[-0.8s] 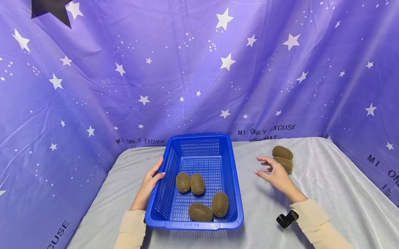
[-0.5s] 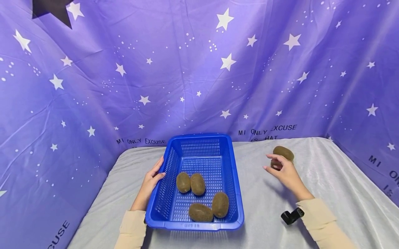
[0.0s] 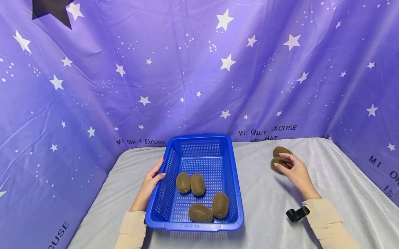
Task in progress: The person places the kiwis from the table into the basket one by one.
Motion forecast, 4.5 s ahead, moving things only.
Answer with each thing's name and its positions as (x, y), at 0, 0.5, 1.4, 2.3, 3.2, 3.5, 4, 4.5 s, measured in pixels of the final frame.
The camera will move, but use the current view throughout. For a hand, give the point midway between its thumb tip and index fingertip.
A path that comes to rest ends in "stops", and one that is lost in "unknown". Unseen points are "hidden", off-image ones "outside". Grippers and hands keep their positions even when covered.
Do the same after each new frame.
brown kiwi: (281, 165) (282, 166) (282, 165) (283, 165) (270, 164) (263, 164) (251, 163) (236, 165)
right hand: (281, 160) (291, 160) (290, 166) (291, 166) (279, 166) (273, 166) (260, 165) (245, 166)

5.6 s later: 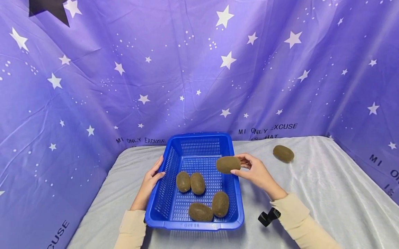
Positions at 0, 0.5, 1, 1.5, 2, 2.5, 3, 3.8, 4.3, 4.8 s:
brown kiwi: (228, 165) (207, 166) stops
brown kiwi: (284, 154) (284, 154) (284, 154) (284, 154) (284, 153) (283, 152) (284, 152) (264, 153) (253, 157) (242, 160)
right hand: (236, 165) (242, 165) (261, 165) (281, 157) (292, 151) (288, 150) (289, 150) (267, 152) (256, 156) (245, 159)

